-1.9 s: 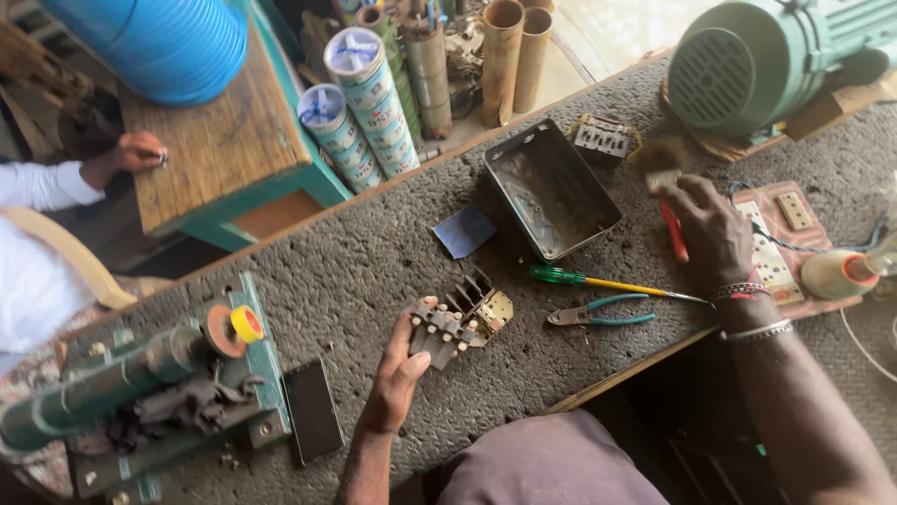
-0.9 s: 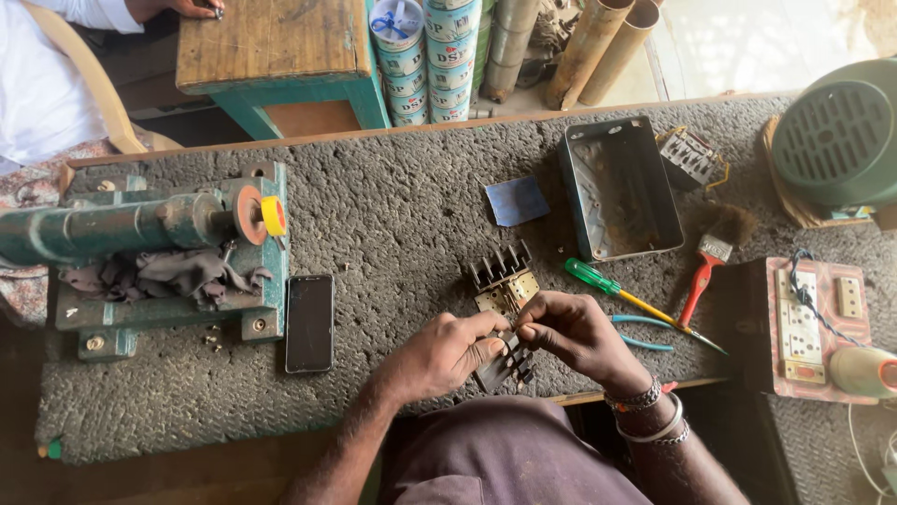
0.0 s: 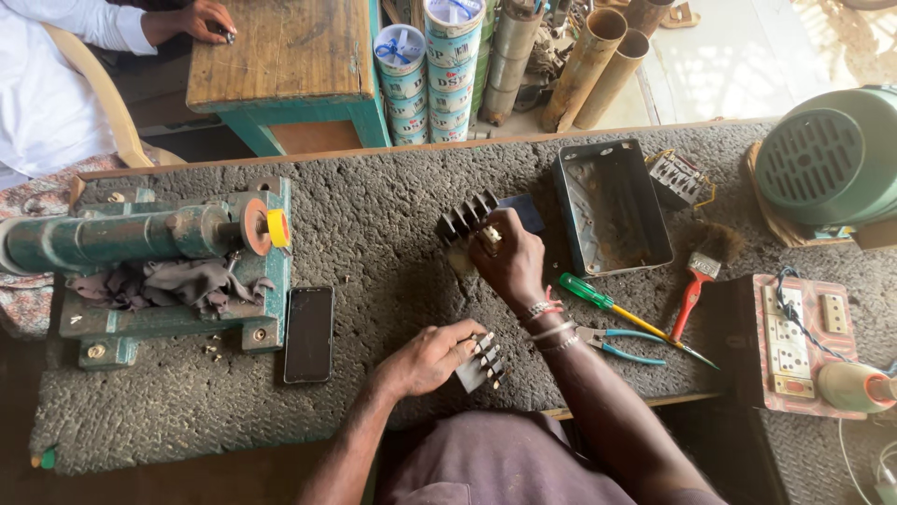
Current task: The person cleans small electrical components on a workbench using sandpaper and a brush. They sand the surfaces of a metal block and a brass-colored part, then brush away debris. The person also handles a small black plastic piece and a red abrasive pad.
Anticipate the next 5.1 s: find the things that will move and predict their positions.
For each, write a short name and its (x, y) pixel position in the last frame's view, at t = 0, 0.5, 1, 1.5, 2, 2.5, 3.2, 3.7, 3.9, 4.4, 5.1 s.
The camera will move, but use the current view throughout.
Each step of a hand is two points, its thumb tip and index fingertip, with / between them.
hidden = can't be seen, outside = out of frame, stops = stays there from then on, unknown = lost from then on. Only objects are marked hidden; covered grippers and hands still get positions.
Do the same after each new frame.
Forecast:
black contact carrier with brass-colored bracket: (479, 363) (488, 337) (492, 343) (484, 344) (487, 345) (484, 345) (493, 343) (489, 342) stops
left hand: (473, 341)/(484, 342) (489, 317)/(503, 316) (492, 322)/(507, 316) (486, 322)/(500, 326) (487, 322)/(503, 323) (486, 324)/(501, 325) (484, 336)/(507, 322) (486, 339)/(500, 322) (487, 335)/(498, 317) (482, 334)/(498, 319) (478, 338)/(496, 324)
right hand: (471, 241)/(489, 221) (510, 313)/(500, 303) (507, 320)/(505, 317) (506, 316)/(507, 314) (508, 321)/(508, 315) (509, 323)/(512, 317) (554, 336)/(543, 335) (509, 336)/(504, 336) stops

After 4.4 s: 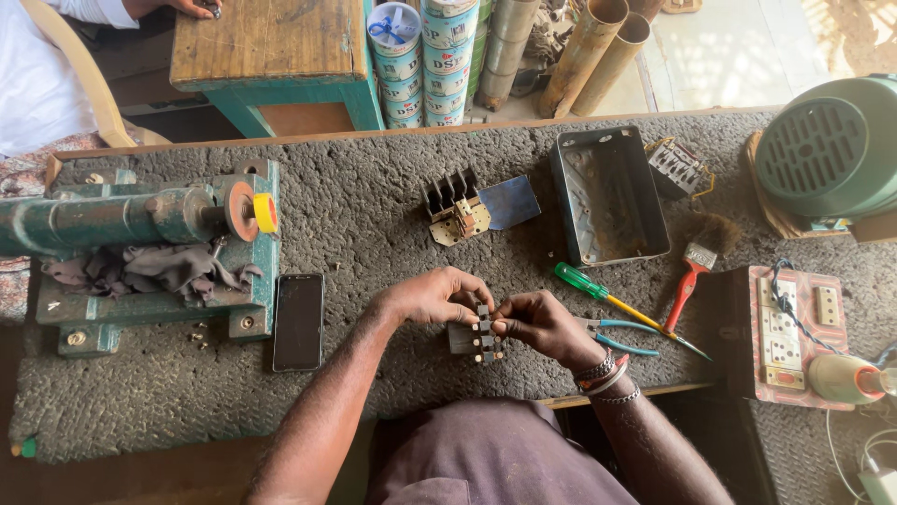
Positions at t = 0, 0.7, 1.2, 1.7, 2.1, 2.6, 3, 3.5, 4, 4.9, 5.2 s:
left hand: (475, 325)/(492, 309) (471, 328)/(490, 314) (469, 331)/(491, 314) (470, 334)/(486, 322) (466, 332)/(486, 318) (470, 333)/(488, 321) (472, 333)/(492, 320) (469, 333)/(488, 320) (469, 332)/(486, 324) stops
right hand: (495, 329)/(493, 328) (496, 328)/(496, 330) (497, 327)/(498, 319) (502, 325)/(499, 322) (502, 323)/(496, 318) (494, 329)/(491, 328) (496, 326)/(492, 331) (499, 324)/(502, 323) (503, 321)/(505, 321) (505, 327)/(510, 329) (511, 320)/(511, 329)

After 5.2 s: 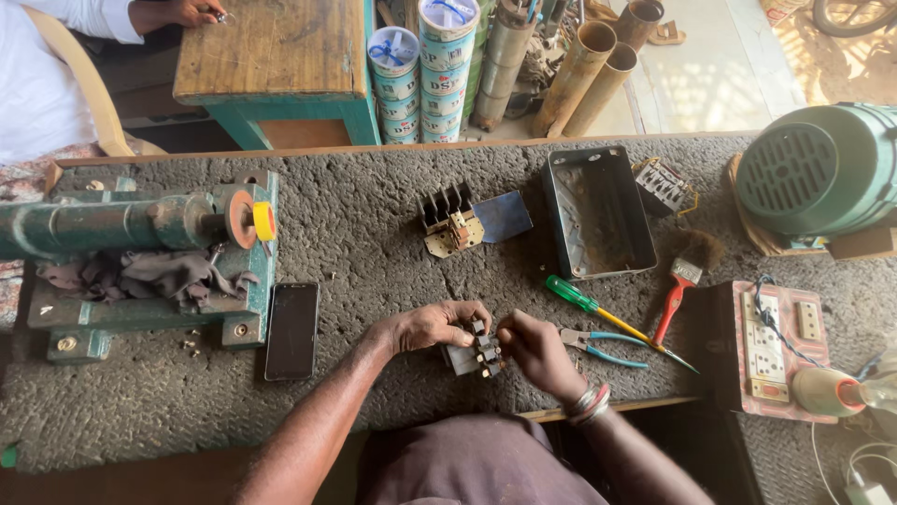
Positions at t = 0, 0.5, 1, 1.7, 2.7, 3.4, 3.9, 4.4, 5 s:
right hand: (504, 332)/(505, 341) (563, 321)/(548, 338) (492, 343)/(490, 354) (495, 355)/(492, 356) (494, 346)/(497, 345) (498, 345)/(503, 341) (512, 344)/(510, 337) (497, 345)/(502, 343) (507, 341)/(507, 340)

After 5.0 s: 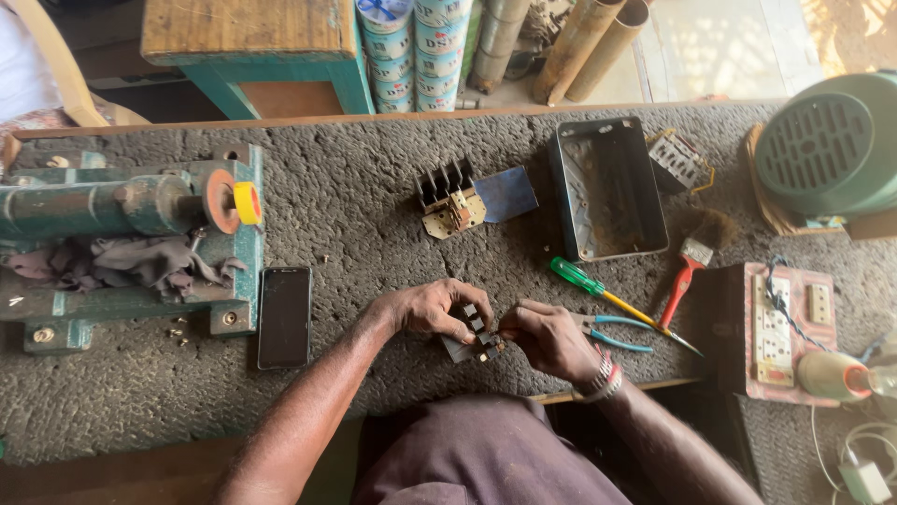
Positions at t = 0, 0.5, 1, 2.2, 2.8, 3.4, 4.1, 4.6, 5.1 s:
black contact carrier with brass-colored bracket: (471, 334) (473, 332) (477, 342) (471, 292) (460, 287) (463, 261) (457, 277) (451, 278) (469, 255)
small folded sandpaper piece: (499, 335) (504, 337) (508, 338) (500, 298) (489, 295) (489, 271) (483, 282) (512, 261) (527, 315)
left hand: (465, 343)/(484, 330) (472, 343)/(496, 319) (467, 358)/(489, 336) (484, 315)/(489, 277) (477, 301)/(478, 274) (473, 277)/(477, 253) (468, 292)/(469, 278) (459, 288)/(462, 272) (476, 270)/(473, 229)
right hand: (509, 329)/(509, 327) (599, 305)/(579, 317) (517, 333)/(508, 346) (506, 297)/(499, 303) (495, 294)/(492, 299) (491, 271)/(490, 278) (485, 287)/(485, 289) (523, 264)/(519, 267) (539, 277)/(517, 290)

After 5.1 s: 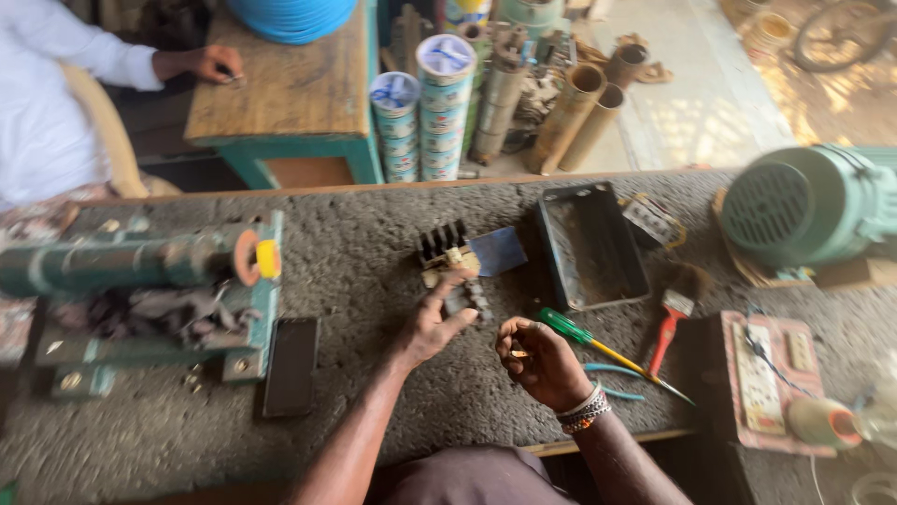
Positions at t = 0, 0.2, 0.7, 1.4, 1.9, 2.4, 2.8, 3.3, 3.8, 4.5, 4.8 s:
black contact carrier with brass-colored bracket: (465, 299) (467, 295) (428, 299) (464, 301) (462, 317) (426, 328) (442, 336) (454, 332) (430, 335) (436, 350) (447, 363)
small folded sandpaper piece: (519, 353) hidden hidden hidden hidden (457, 331) (457, 336) (455, 329) (453, 323) (447, 348) (458, 347)
left hand: (472, 312)/(469, 276) (470, 311)/(464, 269) (455, 300)/(456, 257) (464, 313)/(457, 267) (453, 320)/(443, 279) (415, 327)/(412, 291) (416, 328)/(420, 308) (446, 354)/(446, 327) (434, 322)/(432, 316) (410, 319)/(415, 337) (422, 357)/(405, 313)
right hand: (528, 318)/(508, 330) (555, 335)/(541, 344) (838, 498)/(825, 475) (836, 402)/(835, 406) (464, 353)/(466, 310) (475, 335)/(471, 306) (468, 351)/(462, 323) (482, 344)/(480, 328) (467, 335)/(465, 316) (451, 353)/(448, 345) (472, 354)/(463, 356)

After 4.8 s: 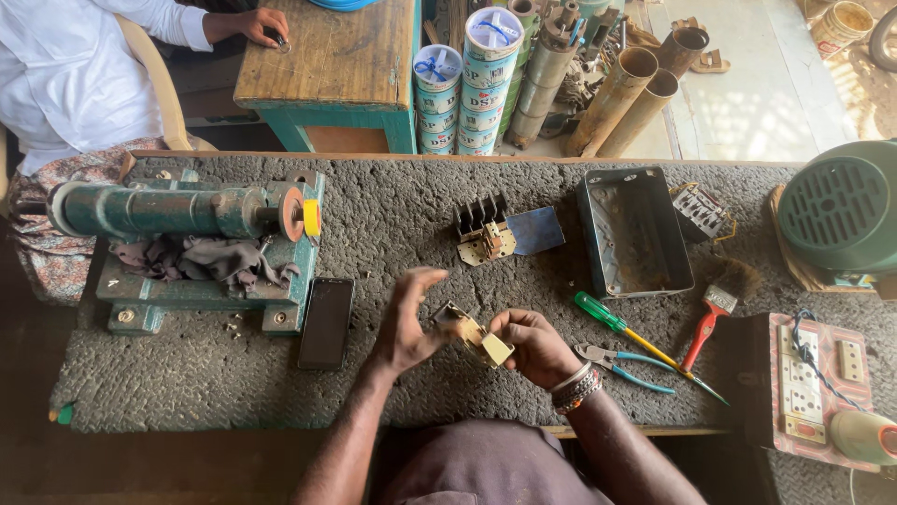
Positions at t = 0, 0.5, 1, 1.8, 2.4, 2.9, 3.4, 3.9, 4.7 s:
black contact carrier with brass-colored bracket: (476, 335) (472, 324) (459, 301) (479, 302) (473, 309) (447, 301) (453, 296) (461, 301) (464, 303)
small folded sandpaper piece: (490, 321) (510, 322) (485, 311) (493, 305) (499, 300) (486, 304) hidden hidden hidden
left hand: (454, 326)/(439, 283) (472, 345)/(464, 300) (467, 312)/(451, 288) (487, 322)/(485, 298) (482, 317)/(472, 282) (437, 314)/(451, 282) (438, 304)/(449, 285) (445, 311)/(456, 279) (442, 308)/(444, 282)
right hand: (503, 329)/(494, 331) (545, 306)/(525, 305) (488, 328)/(493, 312) (497, 314)/(499, 305) (499, 311)/(503, 294) (500, 301)/(502, 293) (457, 312)/(460, 280) (462, 327)/(470, 295) (469, 325)/(472, 295)

